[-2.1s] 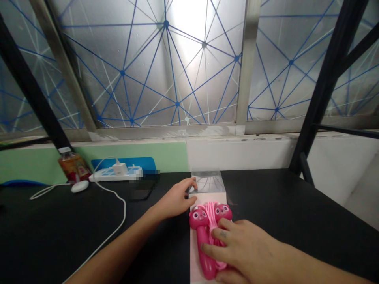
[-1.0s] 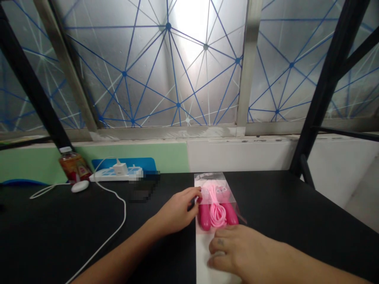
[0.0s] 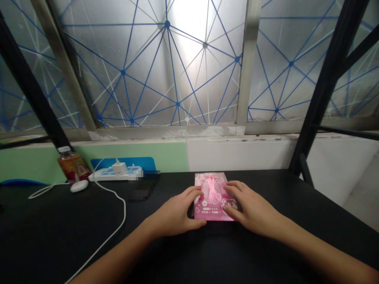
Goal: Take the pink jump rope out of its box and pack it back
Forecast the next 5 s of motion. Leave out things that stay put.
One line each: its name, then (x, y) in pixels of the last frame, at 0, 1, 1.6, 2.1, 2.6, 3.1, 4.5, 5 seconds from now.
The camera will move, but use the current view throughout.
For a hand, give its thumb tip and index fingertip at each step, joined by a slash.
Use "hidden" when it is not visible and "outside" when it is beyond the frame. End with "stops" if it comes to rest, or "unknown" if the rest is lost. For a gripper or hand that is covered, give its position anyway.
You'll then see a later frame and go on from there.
pink jump rope: (211, 189) (211, 188) (214, 188) (211, 188) (211, 188) (212, 190) (217, 217) (220, 220)
pink and white cardboard insert: (213, 200) (212, 197) (213, 198) (211, 197) (211, 198) (212, 199) (217, 236) (215, 236)
clear plastic box: (212, 191) (212, 192) (213, 193) (211, 193) (211, 192) (212, 193) (212, 179) (210, 179)
left hand: (203, 221)/(206, 197) (198, 208)/(203, 202) (204, 210)/(205, 204) (200, 208)/(204, 201) (195, 210)/(203, 203) (202, 206)/(206, 203) (201, 187)/(204, 180) (207, 214)/(205, 204)
right hand: (228, 207)/(224, 191) (229, 217)/(225, 215) (230, 209)/(226, 203) (228, 209)/(220, 200) (233, 211)/(220, 200) (229, 204)/(223, 202) (248, 281)/(231, 276) (230, 215)/(224, 203)

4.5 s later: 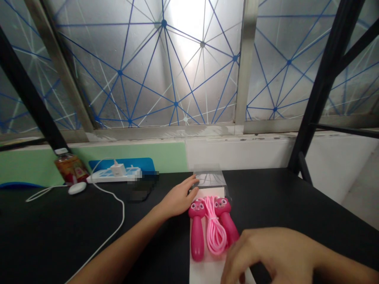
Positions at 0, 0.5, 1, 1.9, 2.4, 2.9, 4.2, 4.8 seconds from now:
pink jump rope: (213, 223) (217, 224) (213, 226) (204, 223) (204, 223) (209, 221) (218, 226) (217, 205)
pink and white cardboard insert: (215, 240) (213, 239) (213, 239) (213, 239) (213, 239) (213, 239) (220, 242) (222, 225)
clear plastic box: (210, 180) (208, 180) (208, 180) (208, 180) (208, 180) (208, 180) (208, 184) (214, 188)
left hand: (198, 189)/(201, 181) (204, 218)/(201, 207) (201, 215)/(201, 208) (192, 213)/(192, 207) (190, 214)/(191, 209) (199, 214)/(198, 205) (199, 195)/(198, 189) (200, 203)/(208, 198)
right hand: outside (228, 219)/(221, 205) (223, 217)/(223, 209) (213, 214)/(212, 206) (212, 212)/(210, 205) (208, 254)/(193, 234) (220, 280)/(208, 245) (215, 233)/(206, 212)

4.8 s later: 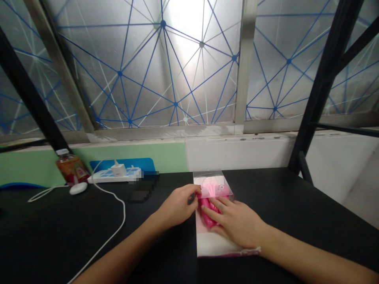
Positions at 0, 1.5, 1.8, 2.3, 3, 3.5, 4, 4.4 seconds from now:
pink jump rope: (213, 202) (208, 187) (207, 186) (207, 186) (210, 187) (207, 186) stops
pink and white cardboard insert: (219, 222) (209, 195) (209, 195) (208, 194) (210, 196) (208, 195) stops
left hand: (196, 201)/(205, 196) (199, 215)/(202, 192) (192, 204)/(199, 196) (192, 205)/(198, 196) (198, 209)/(201, 200) (196, 206)/(201, 196) (195, 206)/(201, 197) (191, 209)/(201, 198)
right hand: (211, 229)/(202, 208) (223, 203)/(221, 186) (229, 206)/(223, 195) (228, 206)/(220, 202) (227, 205)/(219, 202) (223, 204)/(215, 194) (225, 204)/(217, 197) (227, 207)/(218, 198)

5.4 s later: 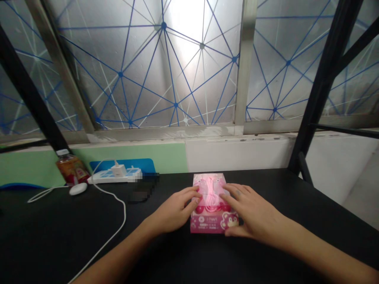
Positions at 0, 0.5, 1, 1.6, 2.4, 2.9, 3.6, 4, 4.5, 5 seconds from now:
pink jump rope: (211, 194) (217, 199) (226, 225) (222, 226) (216, 225) (215, 223) (214, 216) (212, 225) (214, 207) (217, 206)
pink and white cardboard insert: (213, 207) (220, 226) (227, 241) (219, 242) (219, 242) (219, 242) (217, 232) (214, 240) (218, 225) (219, 233)
clear plastic box: (211, 191) (214, 184) (214, 178) (209, 178) (209, 178) (209, 178) (207, 178) (205, 182) (212, 189) (214, 188)
left hand: (200, 200)/(205, 198) (204, 192)/(206, 188) (205, 185)/(205, 176) (208, 214)/(205, 208) (197, 219)/(200, 208) (200, 215)/(201, 204) (196, 193)/(199, 183) (193, 192)/(195, 187) (195, 205)/(204, 199) (198, 203)/(205, 200)
right hand: (225, 231)/(219, 201) (237, 279)/outside outside/(241, 283) (230, 216)/(229, 206) (225, 212)/(222, 204) (217, 233)/(212, 214) (212, 249)/(203, 227) (212, 277)/(204, 244) (211, 230)/(204, 214) outside/(215, 283)

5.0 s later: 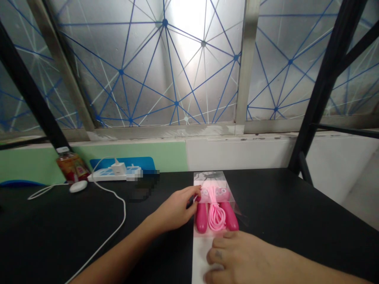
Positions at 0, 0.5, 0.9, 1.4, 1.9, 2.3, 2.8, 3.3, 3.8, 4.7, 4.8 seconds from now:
pink jump rope: (215, 207) (214, 193) (207, 193) (208, 189) (207, 188) (208, 188) (206, 188) (206, 188) (204, 188) stops
pink and white cardboard insert: (217, 234) (217, 216) (209, 206) (209, 198) (208, 197) (209, 197) (207, 197) stops
clear plastic box: (213, 189) (213, 189) (207, 191) (208, 193) (207, 192) (209, 192) (206, 192) (206, 192) (205, 192) stops
left hand: (196, 204)/(204, 201) (198, 204)/(206, 198) (196, 201)/(202, 197) (194, 207)/(200, 201) (192, 210)/(198, 202) (193, 210)/(200, 203) (192, 210)/(199, 202) (198, 210)/(198, 203) (193, 209)/(200, 199) (195, 208)/(201, 200) (195, 207)/(202, 199)
right hand: outside (223, 273)/(208, 239) (224, 219)/(215, 200) (227, 208)/(223, 198) (228, 209)/(224, 200) (228, 211)/(220, 212) (224, 224)/(218, 216) (224, 208)/(216, 200) (224, 208)/(213, 201) (221, 206)/(215, 202) (222, 204)/(216, 201)

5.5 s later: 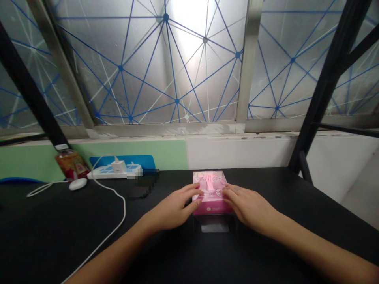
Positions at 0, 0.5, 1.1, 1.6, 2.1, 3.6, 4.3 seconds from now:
pink jump rope: (210, 186) (210, 187) (213, 193) (222, 190) (238, 193) (225, 212) (227, 206)
pink and white cardboard insert: (211, 195) (211, 195) (215, 205) (224, 214) (239, 209) (227, 227) (230, 222)
clear plastic box: (210, 190) (211, 191) (214, 188) (218, 177) (225, 162) (217, 170) (217, 170)
left hand: (201, 201)/(207, 195) (201, 201)/(206, 195) (203, 199)/(208, 195) (210, 182)/(210, 178) (218, 165)/(217, 161) (211, 202)/(210, 195) (209, 192)/(210, 184)
right hand: (231, 201)/(223, 196) (224, 202)/(223, 199) (232, 241)/(218, 206) (246, 265)/(248, 267) (265, 241)/(257, 243) (232, 202)/(229, 194) (226, 234)/(216, 215)

